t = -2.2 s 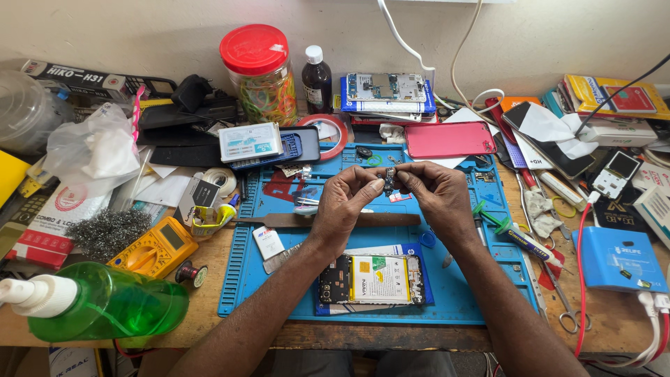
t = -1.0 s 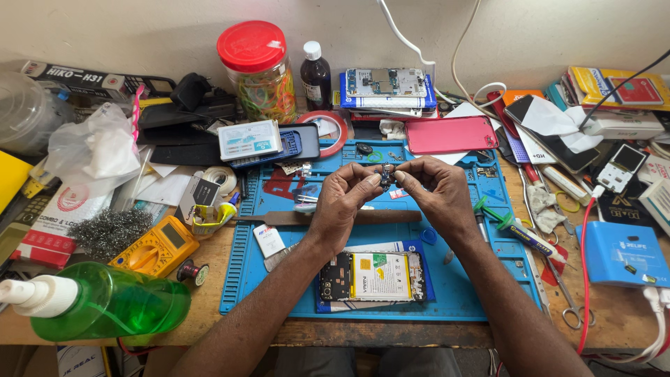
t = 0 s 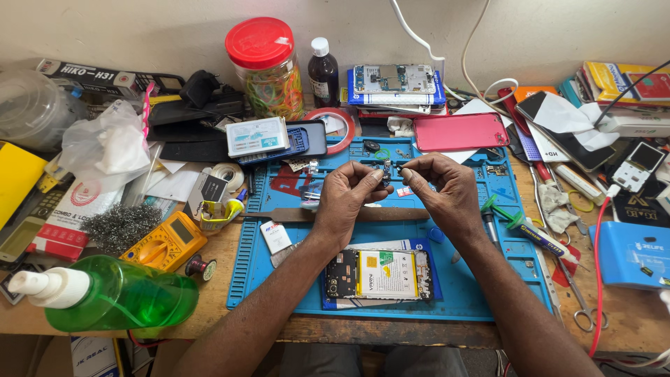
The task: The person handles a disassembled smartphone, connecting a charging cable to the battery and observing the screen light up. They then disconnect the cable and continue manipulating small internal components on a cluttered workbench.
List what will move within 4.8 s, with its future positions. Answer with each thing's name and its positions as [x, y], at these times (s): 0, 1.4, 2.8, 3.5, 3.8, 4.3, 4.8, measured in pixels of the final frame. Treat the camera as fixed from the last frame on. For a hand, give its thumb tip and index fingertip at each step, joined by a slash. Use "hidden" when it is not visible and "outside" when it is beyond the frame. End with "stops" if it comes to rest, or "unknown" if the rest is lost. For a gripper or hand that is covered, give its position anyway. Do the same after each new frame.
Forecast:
right hand: [404, 176]/[405, 170] [396, 183]/[396, 179] stops

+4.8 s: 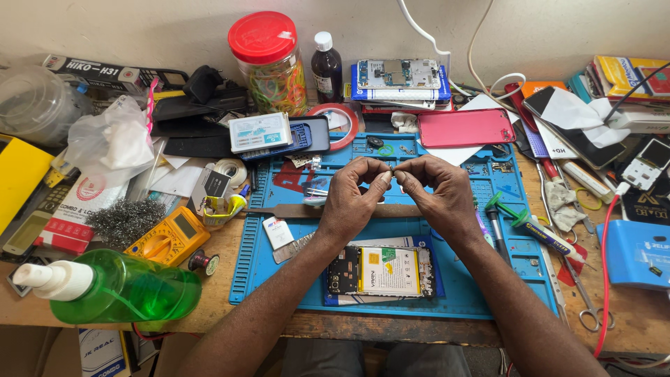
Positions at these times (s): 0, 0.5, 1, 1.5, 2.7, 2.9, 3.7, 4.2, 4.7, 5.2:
left hand: [390, 176]/[390, 176] [390, 175]/[389, 175] [387, 173]/[387, 159] [389, 177]/[386, 173] [388, 177]/[390, 173] [388, 175]/[390, 171] [389, 177]/[391, 174] [390, 179]/[393, 176] [388, 176]/[390, 172] [385, 174]/[385, 174]
right hand: [397, 180]/[398, 175] [399, 179]/[399, 176] [411, 165]/[414, 165] [399, 174]/[399, 171] [402, 177]/[403, 165] [403, 176]/[403, 164] [412, 165]/[405, 163] [403, 177]/[396, 178] [405, 173]/[400, 176] [401, 178]/[395, 173]

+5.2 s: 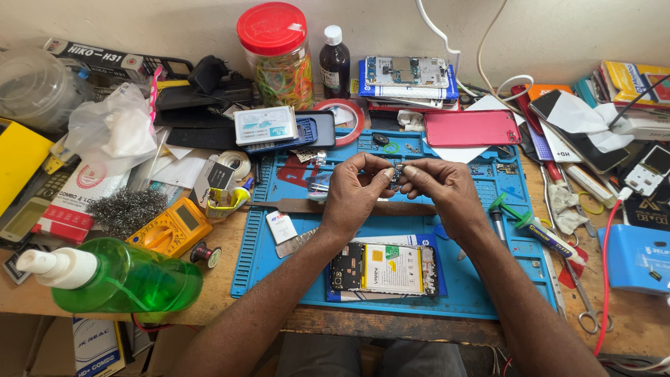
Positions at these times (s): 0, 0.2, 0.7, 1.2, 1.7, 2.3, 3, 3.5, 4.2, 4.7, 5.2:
small black phone circuit board: [397, 176] [397, 177] [397, 176] [383, 182] [388, 182] [393, 179] stops

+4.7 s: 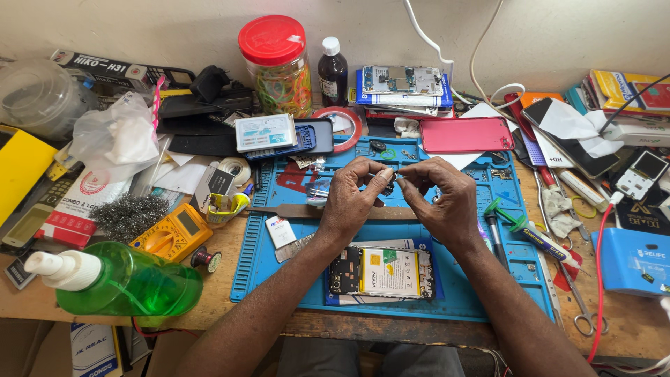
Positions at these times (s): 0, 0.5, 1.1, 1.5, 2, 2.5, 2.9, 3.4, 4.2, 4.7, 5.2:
small black phone circuit board: [390, 183] [390, 185] [394, 179] [395, 178] [398, 178] [396, 179] [399, 176] [394, 179] [394, 177] [399, 180] [398, 172]
right hand: [401, 183]/[402, 175] [396, 184]/[397, 174] [402, 180]/[403, 172] [404, 181]/[404, 175] [406, 176]/[407, 169] [402, 181]/[401, 169] [406, 174]/[408, 167] [401, 179]/[399, 169] [408, 175]/[404, 173] [406, 174]/[402, 173] [442, 154]/[434, 154]

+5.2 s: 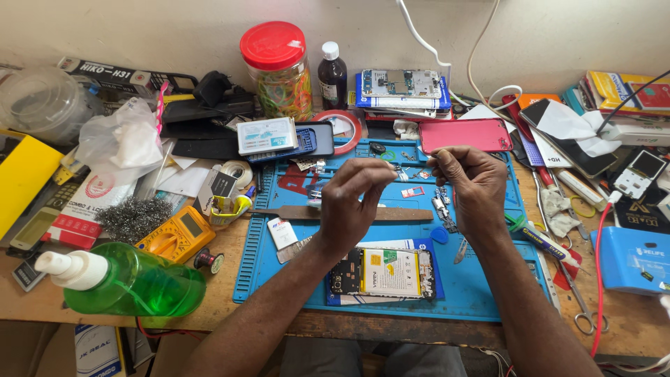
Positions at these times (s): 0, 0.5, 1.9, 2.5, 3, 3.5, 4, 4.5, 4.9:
left hand: [391, 179]/[393, 175] [393, 189]/[398, 189] [390, 181]/[394, 178] [389, 181]/[395, 173] [381, 165]/[380, 158] [380, 171]/[387, 170] [389, 175]/[388, 177] [393, 176]/[393, 178] [396, 179]/[398, 182]
right hand: [441, 156]/[434, 155] [439, 158]/[433, 154] [414, 174]/[409, 176] [409, 174]/[404, 178] [404, 176]/[398, 177] [402, 177]/[398, 174] [398, 181]/[396, 175] [400, 181]/[400, 175] [404, 180]/[405, 174]

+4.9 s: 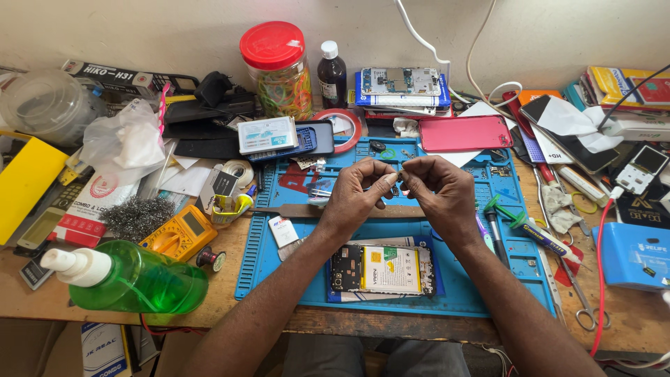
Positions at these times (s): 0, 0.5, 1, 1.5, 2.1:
left hand: [395, 177]/[398, 180] [388, 170]/[394, 174] [387, 172]/[395, 175] [387, 169]/[385, 158] [392, 176]/[388, 168]
right hand: [404, 177]/[405, 172] [399, 182]/[397, 167] [400, 182]/[397, 166] [411, 178]/[409, 175] [404, 193]/[402, 186]

